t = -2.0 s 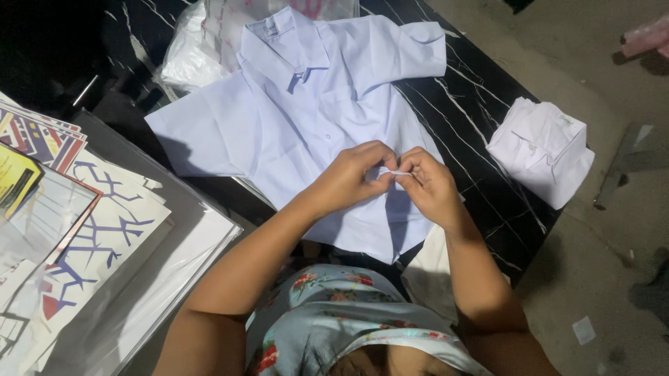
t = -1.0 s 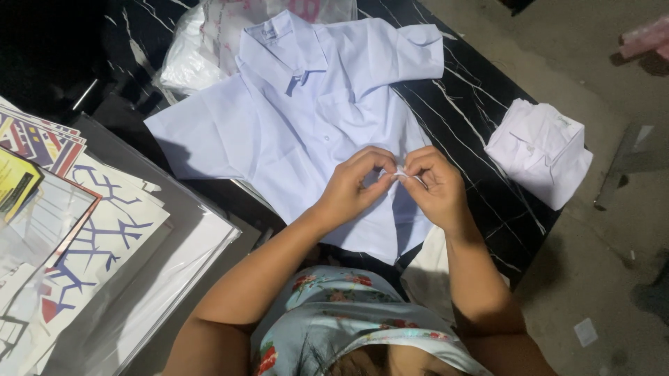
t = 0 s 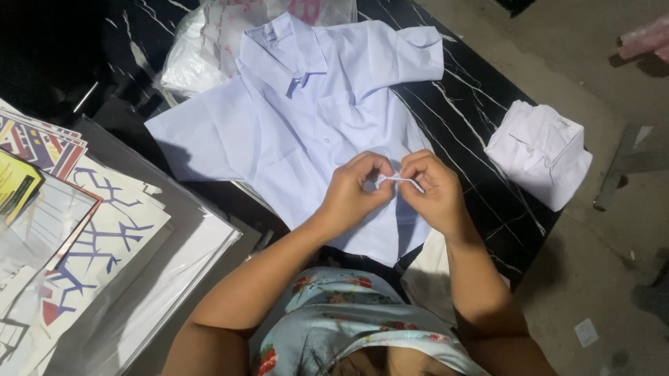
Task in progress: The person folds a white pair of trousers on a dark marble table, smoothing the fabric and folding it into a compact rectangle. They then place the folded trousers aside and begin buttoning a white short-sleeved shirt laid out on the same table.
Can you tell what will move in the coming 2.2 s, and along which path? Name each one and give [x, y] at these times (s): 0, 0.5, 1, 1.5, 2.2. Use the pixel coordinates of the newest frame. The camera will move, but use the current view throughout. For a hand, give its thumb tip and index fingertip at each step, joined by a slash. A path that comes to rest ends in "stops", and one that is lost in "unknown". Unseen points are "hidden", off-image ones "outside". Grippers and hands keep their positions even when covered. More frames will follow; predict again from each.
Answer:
right hand: [403, 187]/[405, 177] [397, 181]/[401, 176] [397, 176]/[404, 177] [400, 177]/[397, 162] [406, 176]/[402, 179]

